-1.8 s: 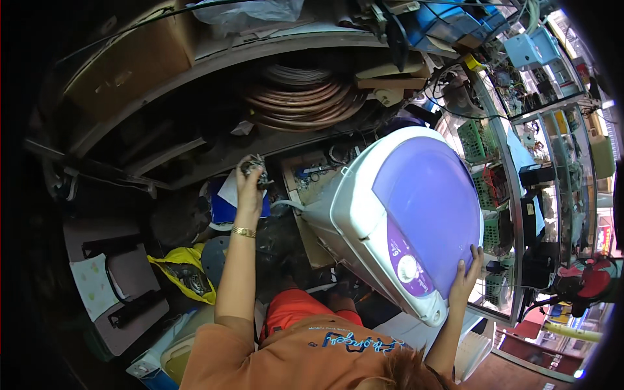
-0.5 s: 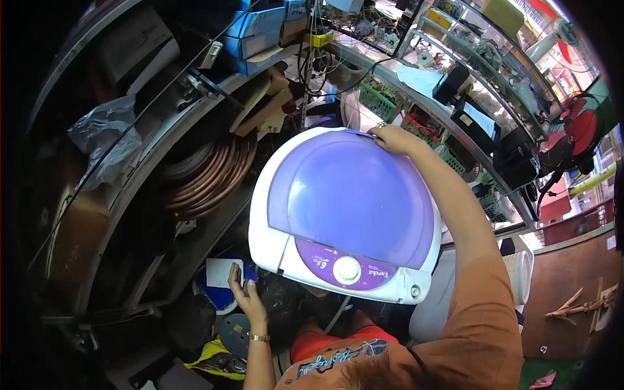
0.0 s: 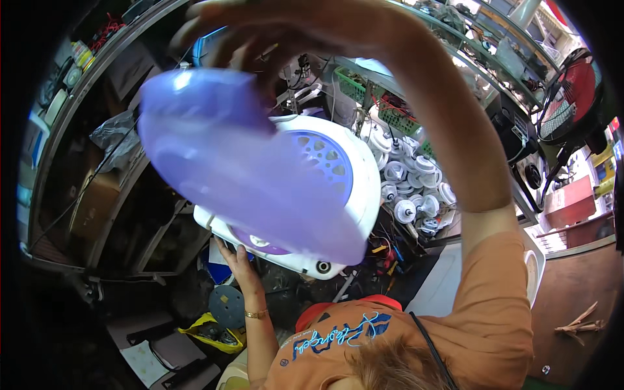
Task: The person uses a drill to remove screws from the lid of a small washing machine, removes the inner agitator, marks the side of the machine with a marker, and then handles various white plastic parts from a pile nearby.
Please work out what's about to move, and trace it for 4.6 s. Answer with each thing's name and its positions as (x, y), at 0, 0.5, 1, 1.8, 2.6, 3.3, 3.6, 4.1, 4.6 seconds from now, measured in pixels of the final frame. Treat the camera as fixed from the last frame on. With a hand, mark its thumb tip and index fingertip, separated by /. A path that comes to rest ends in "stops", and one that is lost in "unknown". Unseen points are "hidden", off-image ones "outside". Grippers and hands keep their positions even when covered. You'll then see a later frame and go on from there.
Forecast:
small white and purple washing machine: (297, 200) (273, 215) (280, 205) (284, 212) stops
translucent purple lid: (244, 171) (244, 204) (302, 166) (216, 161) (185, 184) (224, 169) (296, 160) (288, 177) (250, 138)
purple perforated inner cover: (317, 171) (317, 171) (317, 171) (317, 171) (238, 206) (286, 173) (348, 183) hidden hidden
left hand: (238, 247)/(216, 234) (230, 253)/(215, 242) (237, 234)/(217, 212) (242, 249)/(189, 227) (227, 264)/(172, 256) (267, 266)/(220, 254) (332, 248)/(323, 212) (335, 238)/(312, 207) (271, 268)/(258, 263)
right hand: (187, 27)/(197, 69) (245, 98)/(206, 102) (343, 130)/(340, 112) (317, 136)/(316, 119) (204, 169)/(191, 155) (329, 148)/(300, 133) (431, 180)/(420, 165) (375, 279)/(371, 280) (342, 264)/(339, 263)

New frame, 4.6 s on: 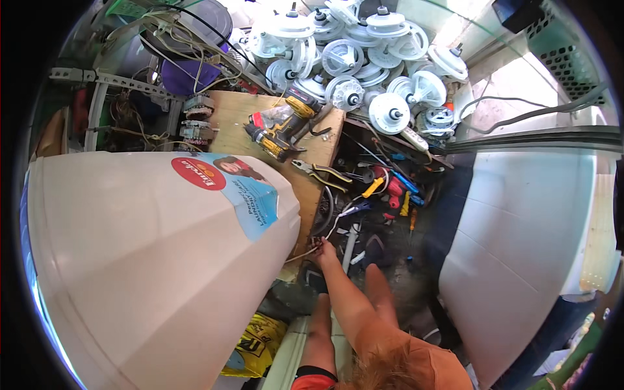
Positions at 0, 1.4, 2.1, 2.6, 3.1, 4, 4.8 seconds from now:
white power cord with plug: (317, 248) (399, 228) (362, 190) (357, 188) (355, 197) stops
round white plastic gearbox: (389, 113) (389, 113) (389, 113) (389, 113) (373, 112) (299, 43) hidden
left hand: outside/(162, 385) (366, 303)/(364, 284) (337, 337)/(328, 326) (335, 337)/(328, 328) (336, 344)/(329, 336) (330, 359)/(323, 351) outside
right hand: (321, 236)/(316, 237) (401, 140)/(415, 135) (410, 130)/(415, 123) (400, 137)/(404, 127) (374, 113)/(391, 98) (314, 58)/(334, 47) unknown

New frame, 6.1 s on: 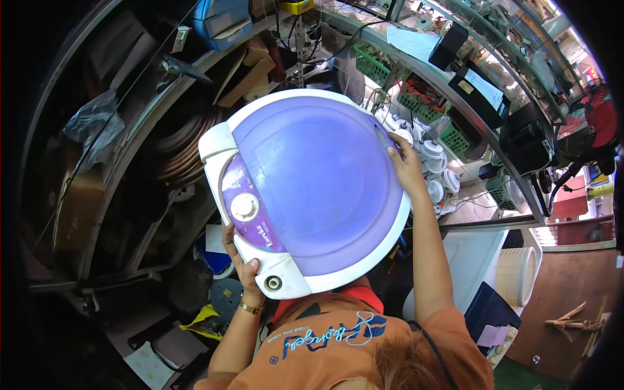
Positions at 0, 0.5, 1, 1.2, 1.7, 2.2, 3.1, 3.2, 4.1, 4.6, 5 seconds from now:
left hand: (255, 261)/(231, 222) (271, 308)/(268, 276) outside outside outside outside (270, 260)/(248, 244) (269, 261)/(250, 246) (267, 263)/(253, 248) (268, 263)/(251, 246) (271, 261)/(248, 242)
right hand: (389, 149)/(390, 136) (388, 149)/(393, 135) (388, 148)/(391, 135) (387, 147)/(390, 133) (384, 146)/(389, 134) (418, 143)/(421, 137) (459, 136)/(463, 121) stops

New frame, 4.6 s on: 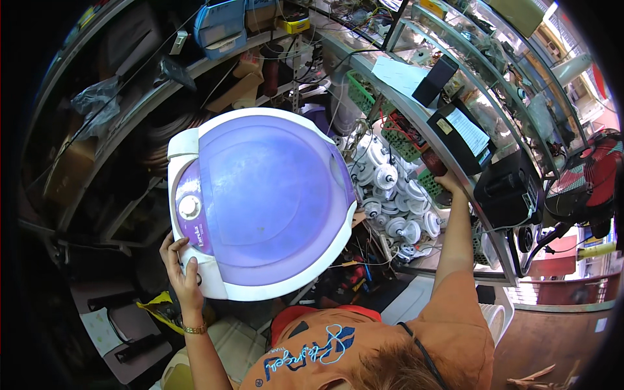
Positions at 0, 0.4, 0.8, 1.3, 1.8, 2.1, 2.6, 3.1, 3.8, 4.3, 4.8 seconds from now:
translucent purple lid: (273, 199) (273, 199) (273, 199) (273, 199) (273, 199) (273, 199) (273, 199) (273, 199) (273, 186) (145, 171) (130, 183)
left hand: (195, 260)/(187, 242) (197, 259)/(185, 237) (196, 260)/(173, 233) (187, 266)/(179, 230) (188, 268)/(179, 230) (188, 269)/(179, 230) (188, 269)/(180, 230) (185, 269)/(179, 232) (216, 286)/(163, 238) (195, 284)/(170, 262) (192, 284)/(176, 268)

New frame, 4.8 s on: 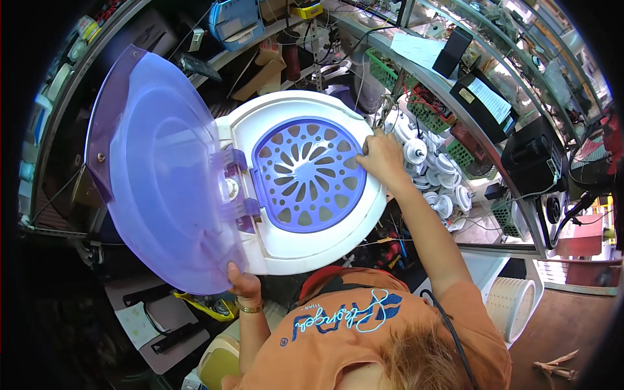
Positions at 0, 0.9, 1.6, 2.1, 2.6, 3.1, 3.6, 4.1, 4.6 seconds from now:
translucent purple lid: (164, 175) (159, 177) (155, 173) (161, 175) (168, 172) (168, 170) (167, 169) (209, 157) (315, 180)
purple perforated inner cover: (308, 175) (233, 191) (229, 196) (236, 193) (274, 163) (308, 173) (308, 173) (308, 173) hidden
left hand: (233, 263)/(216, 250) (229, 260)/(222, 254) (234, 262)/(209, 249) (230, 258)/(211, 239) (235, 261)/(214, 241) (236, 261)/(213, 241) (242, 265)/(217, 246) (247, 258)/(219, 237) (295, 261)/(281, 235)
right hand: (361, 157)/(371, 150) (198, 163)/(189, 142) (180, 171)/(182, 155) (187, 167)/(190, 147) (274, 130)/(279, 97) (362, 139)/(374, 118) (358, 153)/(370, 131) (386, 136)/(370, 135) (417, 152)/(393, 152)

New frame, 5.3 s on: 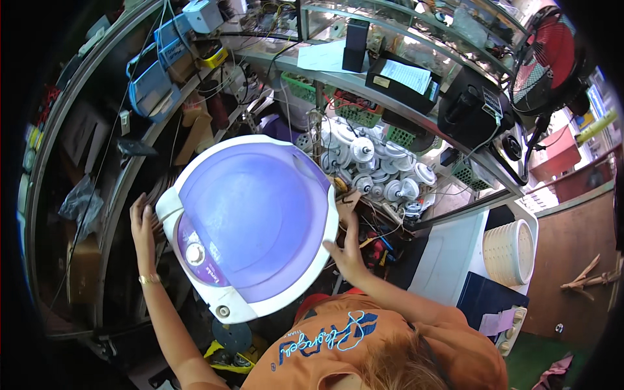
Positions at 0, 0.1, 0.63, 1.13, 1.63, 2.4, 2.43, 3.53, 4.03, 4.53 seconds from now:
small white and purple washing machine: (249, 226) (248, 227) (255, 220) (265, 215) (264, 217) (257, 221) (258, 218) (264, 223) stops
blue and white marker with black cap: hidden hidden hidden hidden hidden hidden hidden hidden (471, 229) (382, 267)
left hand: (147, 207)/(147, 197) (144, 189)/(149, 183) (159, 237)/(175, 227) (197, 294)/(198, 279) (187, 240)/(194, 236) (219, 291)/(213, 287) (219, 290)/(213, 286) (240, 285)/(231, 264) (270, 301)/(266, 288) (366, 285)/(361, 279)
right hand: (323, 243)/(345, 209) (321, 266)/(338, 233) (330, 203)/(333, 181) (318, 151)/(307, 152) (359, 217)/(350, 195) (304, 145)/(290, 140) (305, 143)/(292, 139) (460, 153)/(467, 155) (486, 226)/(482, 225) (373, 279)/(373, 271)

